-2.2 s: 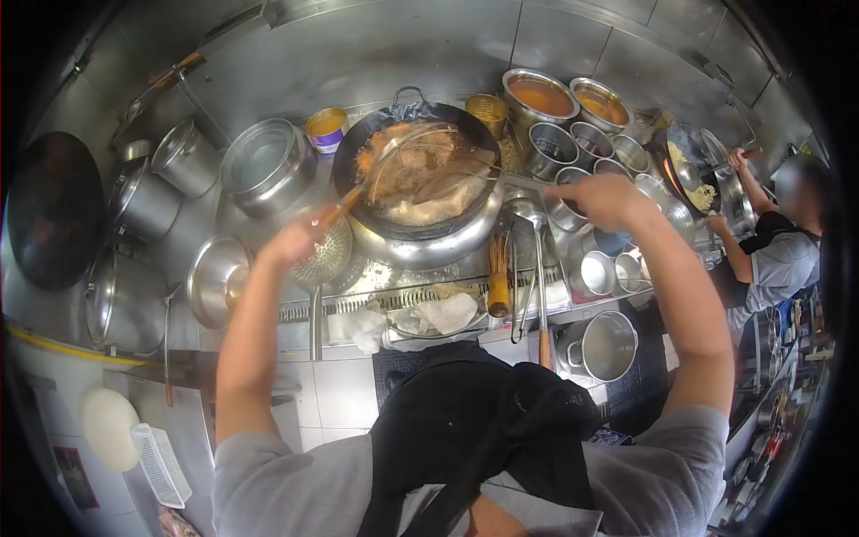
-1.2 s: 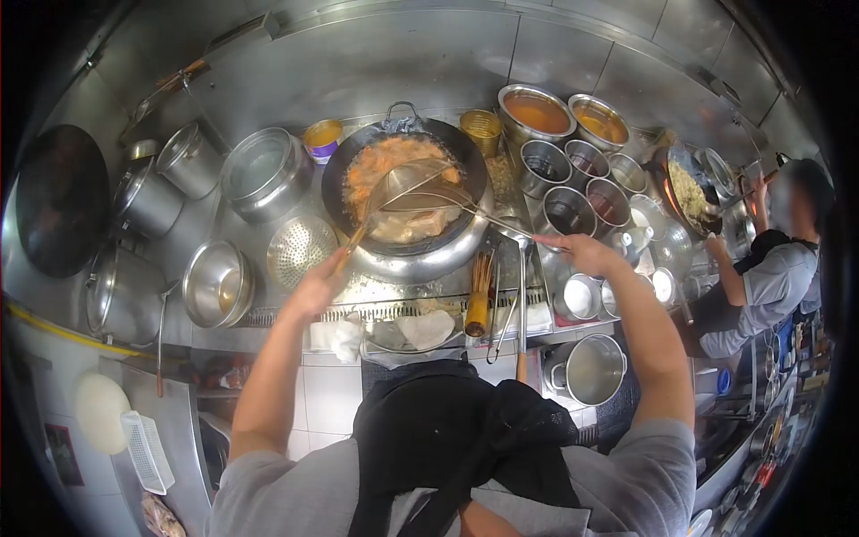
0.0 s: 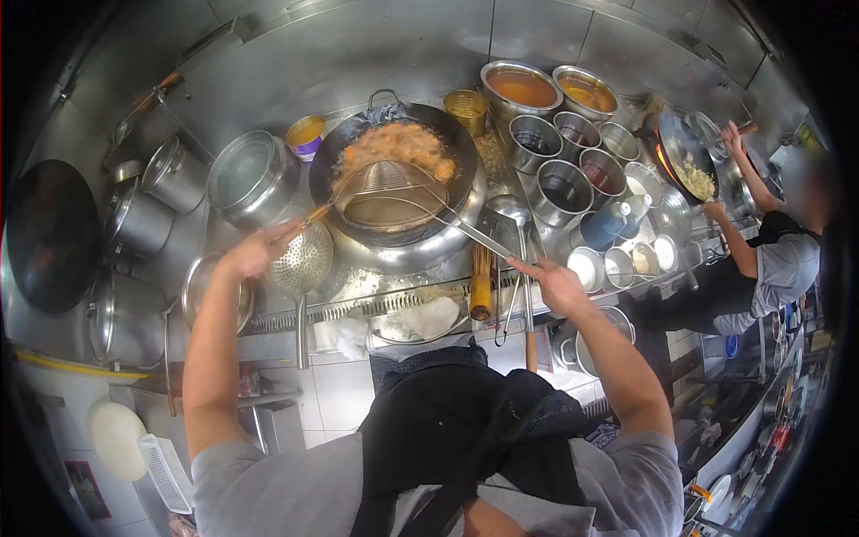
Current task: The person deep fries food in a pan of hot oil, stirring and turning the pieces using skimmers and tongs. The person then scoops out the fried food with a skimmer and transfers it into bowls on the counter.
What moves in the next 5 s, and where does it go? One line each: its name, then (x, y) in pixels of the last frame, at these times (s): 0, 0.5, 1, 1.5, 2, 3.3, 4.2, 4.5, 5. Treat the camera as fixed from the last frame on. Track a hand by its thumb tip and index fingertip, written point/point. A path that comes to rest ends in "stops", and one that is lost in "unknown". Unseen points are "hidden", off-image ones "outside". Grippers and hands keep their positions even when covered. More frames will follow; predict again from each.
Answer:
wire spider skimmer with wooden handle: (376, 188) (372, 199) (370, 205) (357, 209) (370, 208) (337, 208) (339, 199) (356, 200) (356, 203)
fine mesh strainer with metal handle: (396, 208) (466, 236) (491, 161) (396, 172) (425, 107) (407, 95) (393, 150) (387, 146) (409, 138)
large batch of golden fried chicken wings: (396, 144) (396, 144) (396, 144) (396, 144) (396, 144) (396, 144) (368, 151) (363, 149) (387, 139)
batch of pale meat pieces: (387, 211) (387, 211) (387, 211) (387, 211) (387, 211) (348, 207) (349, 198) (362, 199) (365, 203)
left hand: (289, 246)/(299, 222) (291, 257)/(303, 228) (314, 295)/(319, 263) (322, 302)/(324, 267) (338, 309)/(339, 269) (299, 299)/(304, 261) (291, 288)/(301, 246) (311, 291)/(317, 250) (322, 304)/(322, 260)
right hand: (549, 280)/(513, 258) (600, 337)/(580, 320) (569, 321)/(568, 289) (525, 284)/(502, 250) (520, 259)/(514, 225) (489, 210)/(479, 165) (484, 190)/(470, 175) (470, 208)/(459, 186) (503, 212)/(488, 184)

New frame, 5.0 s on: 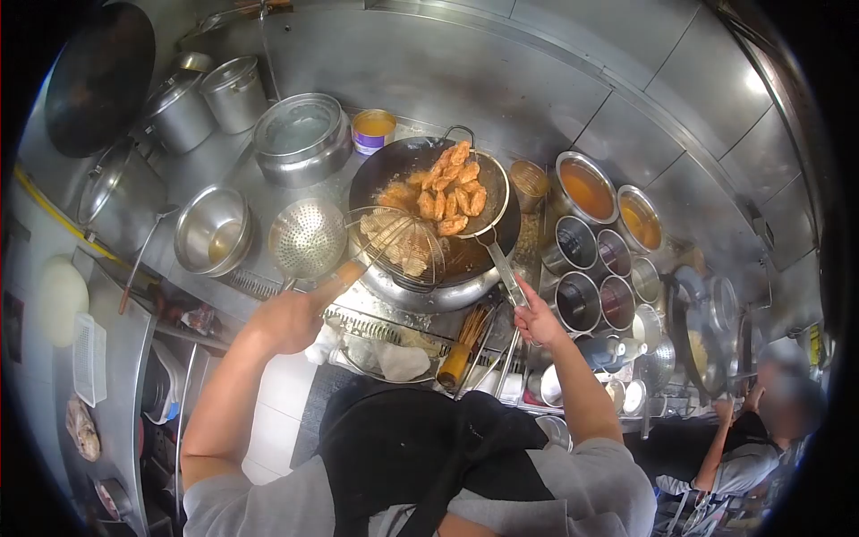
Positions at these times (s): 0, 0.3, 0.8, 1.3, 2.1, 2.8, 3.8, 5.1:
fine mesh strainer with metal handle: (470, 195) (473, 172) (476, 141) (543, 143) (463, 133) (429, 170) (422, 177) (483, 167)
large batch of golden fried chicken wings: (451, 188) (430, 190) (450, 191) stops
left hand: (316, 319)/(336, 277) (319, 318)/(337, 278) (339, 324)/(352, 287) (344, 331)/(352, 292) (343, 331)/(350, 290) (309, 314)/(325, 277) (317, 317)/(334, 279) (338, 312)/(352, 277)
right hand: (516, 308)/(517, 275) (528, 290)/(527, 253) (547, 265)/(543, 221) (557, 242)/(562, 203) (560, 260)/(552, 216) (519, 273)/(504, 233) (488, 273)/(484, 247) (551, 320)/(549, 277)

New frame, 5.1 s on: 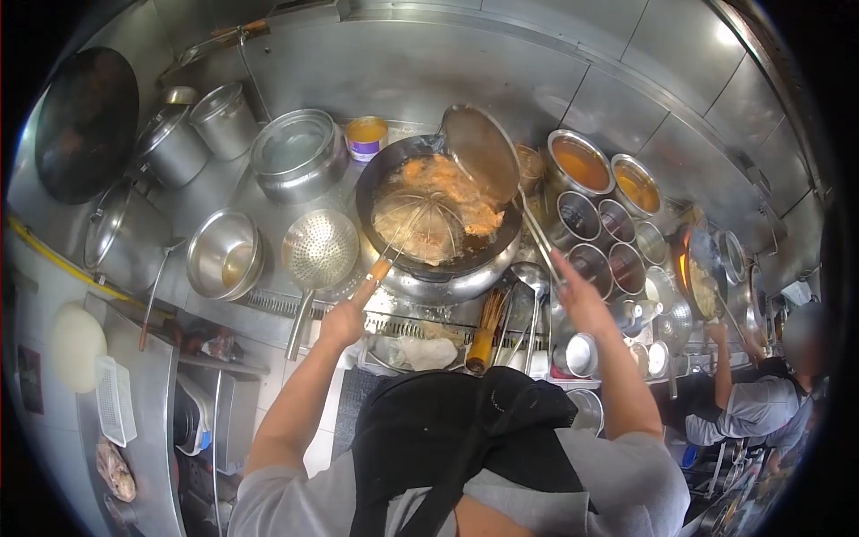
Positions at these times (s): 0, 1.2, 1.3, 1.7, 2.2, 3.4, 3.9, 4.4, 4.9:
wire spider skimmer with wooden handle: (416, 228) (406, 230) (406, 230) (406, 230) (406, 230) (406, 230) (406, 230) (400, 233) (372, 230)
fine mesh strainer with metal handle: (482, 154) (471, 159) (447, 164) (403, 153) (415, 185) (436, 164) (443, 209) (479, 187) (449, 232)
batch of pale meat pieces: (419, 230) (419, 230) (419, 230) (419, 230) (419, 230) (419, 230) (419, 230) (419, 230) (395, 229)
left hand: (362, 313)/(372, 278) (259, 350)/(247, 319) (251, 346)/(242, 316) (251, 364)/(250, 339) (238, 476)/(248, 477) (242, 389)/(247, 372) (298, 353)/(297, 326) (321, 307)/(335, 273) (284, 283)/(306, 260)
right hand: (567, 289)/(558, 248) (514, 298)/(510, 255) (494, 286)/(488, 244) (458, 284)/(449, 236) (475, 301)/(466, 255) (492, 321)/(485, 275) (469, 360)/(474, 319) (485, 312)/(499, 266) (435, 300)/(461, 270)

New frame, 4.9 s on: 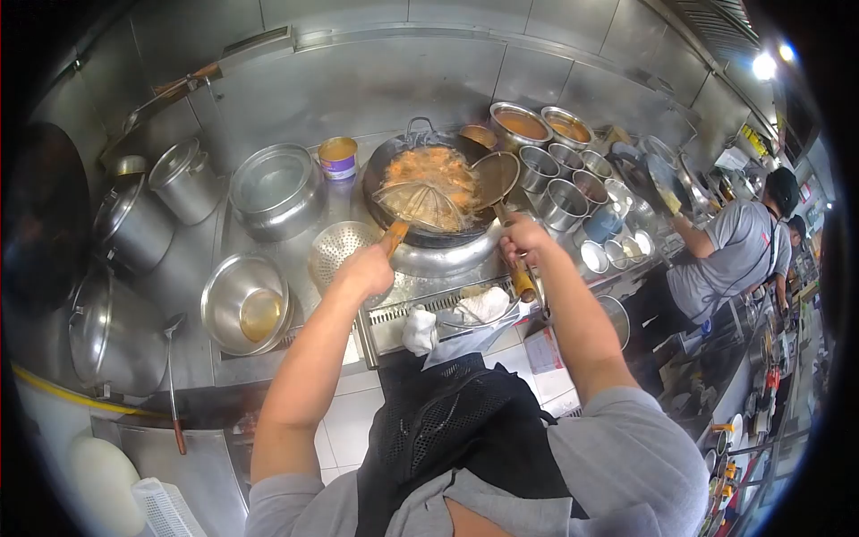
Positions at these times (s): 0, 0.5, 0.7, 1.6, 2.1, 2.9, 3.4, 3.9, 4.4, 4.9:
wire spider skimmer with wooden handle: (417, 208) (429, 196) (440, 193) (428, 213) (428, 213) (428, 213) (423, 211) (424, 205) (439, 195) (434, 207)
fine mesh strainer with metal handle: (490, 181) (457, 166) (455, 161) (408, 153) (337, 250) (388, 168) (412, 169) (487, 129) (461, 164) (448, 139)
perforated steel skimmer: (342, 254) (342, 254) (342, 254) (350, 265) (341, 285) (342, 271) stops
large batch of golden fried chicken wings: (429, 172) (425, 167) (420, 168) (391, 151) (332, 258) (342, 263) stops
small batch of golden fried chicken wings: hidden hidden hidden hidden (378, 185) (378, 185) (378, 185) (378, 185) (464, 151) (451, 130)
batch of pale meat pieces: (424, 208) (431, 201) (441, 195) (426, 208) (426, 208) (426, 208) (426, 208) (431, 206) (437, 201) (429, 201)
left hand: (378, 265)/(386, 241) (401, 254)/(400, 226) (421, 265)/(413, 232) (369, 340)/(342, 325) (344, 342)/(336, 333) (397, 313)/(384, 289) (421, 281)/(415, 251) (428, 264)/(420, 240) (447, 245)/(441, 219) (445, 285)/(442, 257)
right hand: (504, 232)/(505, 209) (515, 213)/(506, 200) (520, 213)/(510, 199) (503, 235)/(492, 206) (458, 291)/(436, 263) (521, 213)/(480, 187) (508, 194)/(475, 177) (544, 200)/(534, 171) (521, 216)/(511, 202) (529, 200)/(516, 181)

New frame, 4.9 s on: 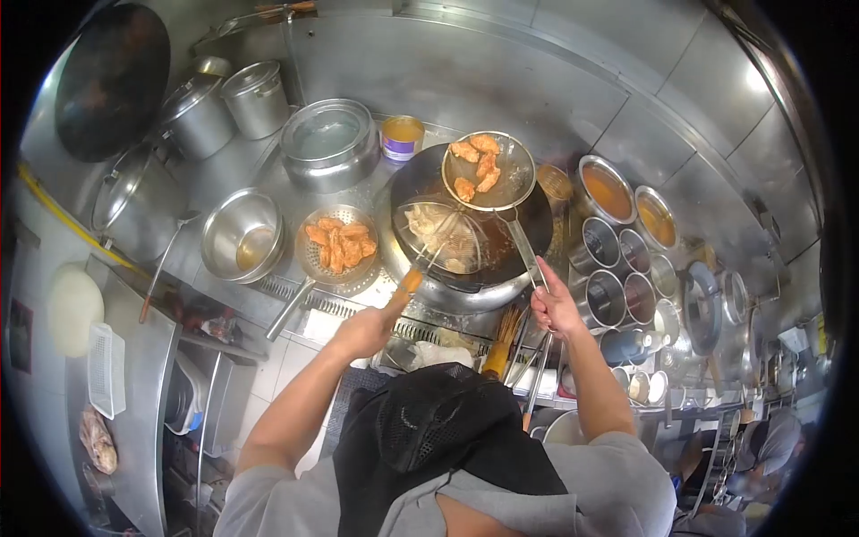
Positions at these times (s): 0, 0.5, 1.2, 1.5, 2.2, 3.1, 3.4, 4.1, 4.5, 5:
fine mesh strainer with metal handle: (489, 172) (388, 190) (396, 165) (467, 145) (579, 145) (471, 202) stops
perforated steel skimmer: (337, 248) (337, 248) (332, 252) (330, 250) (337, 247) (336, 250) (332, 251) (320, 247) (295, 216) (306, 193)
long steel ladle with wooden grip: (544, 356) (544, 356) (544, 356) (544, 356) (544, 356) (544, 356) (542, 364) (584, 266) (318, 230) (430, 292)
large batch of golden fried chicken wings: (340, 243) (340, 243) (330, 245) (329, 246) (338, 243) (336, 243) (329, 244) (309, 245) (273, 218) (278, 199)
small batch of golden fried chicken wings: (475, 165) (320, 203) hidden hidden hidden hidden hidden hidden hidden hidden
left hand: (387, 327)/(402, 297) (290, 318)/(289, 293) (286, 326)/(280, 306) (288, 331)/(283, 313) (277, 357)/(263, 345) (288, 326)/(278, 312) (297, 326)/(299, 319) (302, 326)/(303, 318) (280, 320)/(282, 310) (273, 310)/(276, 296)
right hand: (536, 288)/(539, 257) (441, 308)/(439, 269) (419, 311)/(414, 267) (459, 281)/(472, 241) (589, 238)/(595, 208) (532, 329)/(543, 303) (513, 415)/(523, 410) (486, 384)/(509, 361) (312, 278)/(309, 259) (390, 382)/(417, 349)

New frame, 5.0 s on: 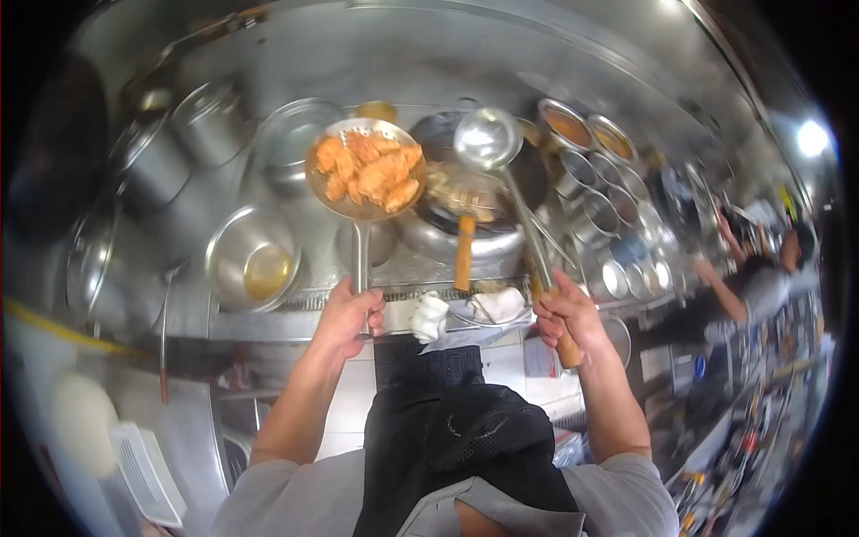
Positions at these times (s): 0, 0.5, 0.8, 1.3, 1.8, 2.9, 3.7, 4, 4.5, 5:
wire spider skimmer with wooden handle: (467, 199) (467, 199) (467, 199) (467, 199) (467, 199) (467, 199) (462, 186) (451, 173) (421, 154) (449, 133)
fine mesh strainer with metal handle: (471, 165) (471, 165) (471, 165) (471, 165) (471, 165) (471, 165) (471, 165) (473, 152) (525, 160) (503, 163)
perforated steel skimmer: (365, 170) (656, 298) (686, 463) outside outside (345, 213) (366, 226) stops
long steel ladle with wooden grip: (523, 222) (653, 426) outside outside outside (621, 278) (590, 251) (600, 250) stops
large batch of golden fried chicken wings: (368, 170) (704, 347) (701, 497) outside outside hidden hidden hidden hidden hidden
batch of pale meat pieces: (463, 196) (463, 196) (463, 196) (463, 196) (463, 196) (463, 196) (463, 196) (474, 185) (482, 189) (482, 189)
left hand: (381, 293)/(372, 281) (607, 396)/(612, 385) (638, 496)/(642, 493) outside outside/(660, 531) (377, 333)/(369, 321) (473, 277)/(459, 244) (473, 242)/(461, 210) (466, 219)/(451, 199) (489, 215)/(486, 204)
right hand: (541, 296)/(539, 267) (642, 480)/(640, 450) outside outside outside (611, 353)/(614, 336) (574, 281)/(586, 254) (558, 234)/(555, 206) (577, 251)/(573, 217) (536, 219)/(533, 208)

